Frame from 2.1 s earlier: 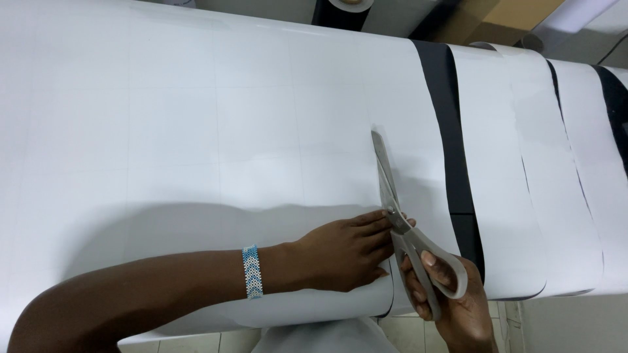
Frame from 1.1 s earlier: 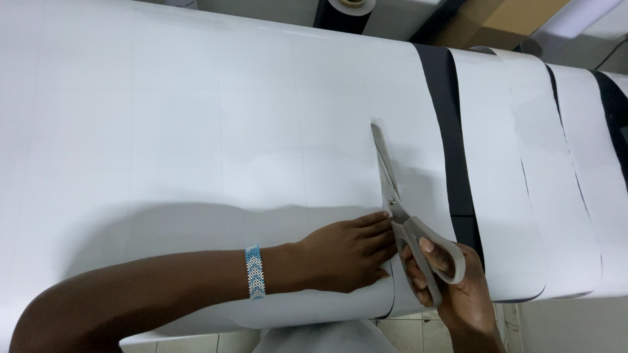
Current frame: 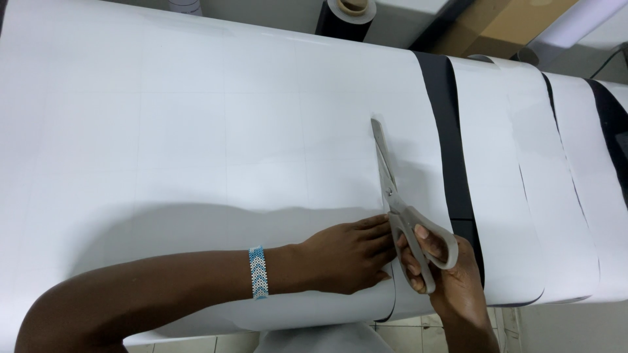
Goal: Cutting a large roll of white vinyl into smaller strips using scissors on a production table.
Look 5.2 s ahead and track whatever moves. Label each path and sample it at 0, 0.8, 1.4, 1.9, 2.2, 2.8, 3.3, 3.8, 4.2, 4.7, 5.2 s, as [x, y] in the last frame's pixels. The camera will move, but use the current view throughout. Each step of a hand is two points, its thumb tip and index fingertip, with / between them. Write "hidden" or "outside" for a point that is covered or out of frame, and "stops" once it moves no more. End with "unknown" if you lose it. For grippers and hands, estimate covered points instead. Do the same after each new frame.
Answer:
gray-handled scissors: [394, 199] [393, 188] [391, 180] [389, 172] [389, 170] [387, 162] [386, 155] [385, 150] [392, 148] [395, 174] [401, 218]
large white vinyl sheet: [221, 165] [221, 168] [222, 167] [220, 168] [221, 168] [220, 170] [219, 169] [218, 168] [217, 171] [227, 181] [235, 188]
left hand: [391, 279]/[399, 250] [390, 278]/[401, 249] [389, 279]/[401, 246] [390, 279]/[405, 245] [390, 280]/[407, 245] [389, 279]/[409, 243] [390, 279]/[409, 242] [390, 278]/[410, 241] [373, 223]/[388, 199] [374, 231]/[391, 199] [379, 276]/[393, 247]
right hand: [420, 225]/[398, 247] [419, 213]/[398, 233] [418, 203]/[395, 223] [417, 194]/[395, 216] [415, 189]/[395, 212] [409, 180]/[394, 205] [407, 169]/[392, 195] [402, 163]/[390, 189] [412, 160]/[399, 185] [409, 193]/[397, 213] [415, 242]/[397, 262]

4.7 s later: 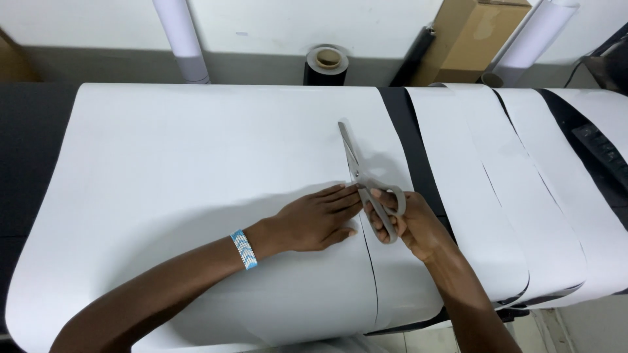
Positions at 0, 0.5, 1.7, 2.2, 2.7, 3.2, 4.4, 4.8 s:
gray-handled scissors: [359, 179] [370, 216] [367, 214] [366, 208] [364, 203] [363, 197] [359, 182] [356, 177]
left hand: [353, 233]/[365, 205] [358, 269]/[370, 245] [354, 258]/[370, 241] stops
right hand: [373, 193]/[368, 213] [383, 234]/[373, 256] [380, 231]/[374, 258] [378, 225]/[372, 251] [377, 218]/[371, 242] [378, 211]/[369, 236] [374, 195]/[365, 220] [373, 188]/[363, 213]

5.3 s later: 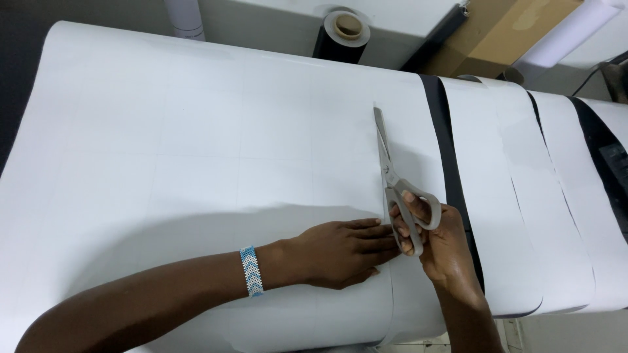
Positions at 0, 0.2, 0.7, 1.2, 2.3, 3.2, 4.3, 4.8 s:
gray-handled scissors: [391, 176] [390, 172] [388, 165] [387, 157] [395, 155] [403, 226] [401, 225] [399, 221]
large white vinyl sheet: [228, 186] [228, 186] [227, 187] [227, 187] [229, 180] [230, 201] [232, 190] [233, 187]
left hand: [376, 271]/[396, 251] [376, 271]/[396, 251] [376, 270]/[397, 251] [376, 271]/[403, 248] [372, 206]/[390, 181] [397, 292]/[400, 250] [386, 264]/[398, 236] [387, 264]/[397, 237]
right hand: [406, 193]/[392, 210] [405, 190]/[392, 208] [402, 178]/[390, 198] [400, 168]/[391, 193] [405, 161]/[393, 184] [419, 249]/[406, 270] [418, 246]/[406, 273] [414, 242]/[403, 268]

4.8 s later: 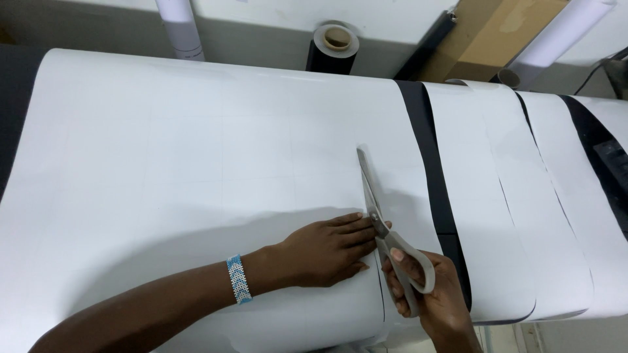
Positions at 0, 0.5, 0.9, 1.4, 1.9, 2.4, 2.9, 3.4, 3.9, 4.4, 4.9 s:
gray-handled scissors: [379, 225] [378, 218] [375, 210] [372, 203] [371, 197] [369, 191] [367, 184] [367, 179] [364, 172] [363, 164] [366, 158]
left hand: [367, 268]/[378, 241] [366, 268]/[378, 242] [365, 268]/[380, 240] [364, 268]/[379, 240] [364, 269]/[379, 241] [365, 268]/[379, 242] [365, 269]/[378, 241] [366, 266]/[378, 242] [366, 266]/[378, 241] [367, 266]/[380, 241] [364, 248]/[378, 221]
right hand: [393, 245]/[384, 271] [392, 237]/[384, 264] [390, 228]/[383, 256] [386, 221]/[379, 245] [384, 215]/[378, 241] [383, 209]/[375, 232] [382, 200]/[375, 225] [379, 194]/[371, 215] [378, 186]/[370, 207] [373, 174]/[367, 196] [380, 168]/[374, 190]

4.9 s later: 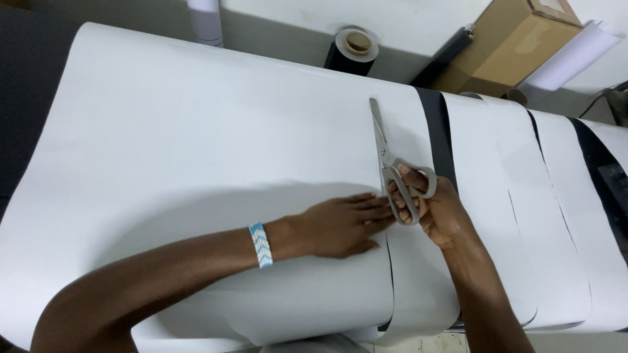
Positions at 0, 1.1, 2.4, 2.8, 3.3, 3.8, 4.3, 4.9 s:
gray-handled scissors: [387, 157] [390, 210] [385, 189] [383, 179] [381, 170] [379, 162] [378, 154] [374, 148]
large white vinyl sheet: [229, 188] [225, 189] [224, 185] [224, 185] [224, 186] [223, 186] [223, 186] [216, 185]
left hand: [378, 244]/[392, 220] [383, 263]/[386, 230] stops
right hand: [400, 168]/[391, 189] [408, 229]/[395, 251] [399, 205]/[388, 224] [397, 195]/[387, 214] [397, 184]/[385, 202] [397, 173]/[383, 192] [394, 163]/[382, 184] [387, 156]/[379, 180]

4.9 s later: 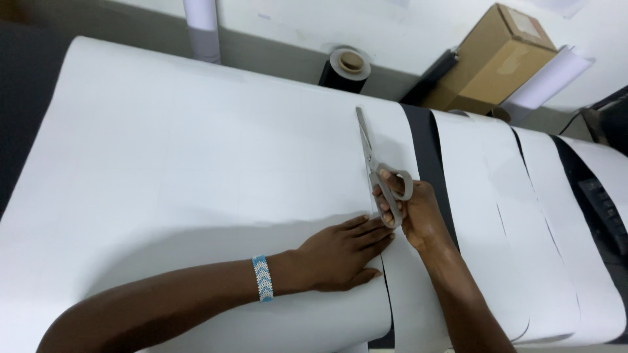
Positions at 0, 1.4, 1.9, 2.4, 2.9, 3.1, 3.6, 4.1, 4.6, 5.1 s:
gray-handled scissors: [372, 164] [390, 225] [393, 228] [398, 255] [403, 260] [401, 257] [394, 253] [391, 249] [389, 245] [388, 236]
large white vinyl sheet: [219, 199] [233, 208] [245, 237] [253, 264] [253, 266] [252, 258] [249, 242] [250, 234] stops
left hand: [381, 275]/[392, 238] [381, 293]/[390, 256] [382, 292]/[392, 256] [388, 320]/[395, 281] [387, 305]/[398, 282] [384, 297]/[395, 269] [388, 301]/[384, 276] [386, 300]/[391, 275] stops
right hand: [384, 172]/[377, 194] [404, 248]/[393, 269] [407, 245]/[395, 263] [411, 274]/[399, 292] [422, 272]/[408, 291] [418, 274]/[406, 292] [411, 272]/[397, 294] [407, 267]/[394, 290] [404, 263]/[395, 285] [404, 255]/[395, 275]

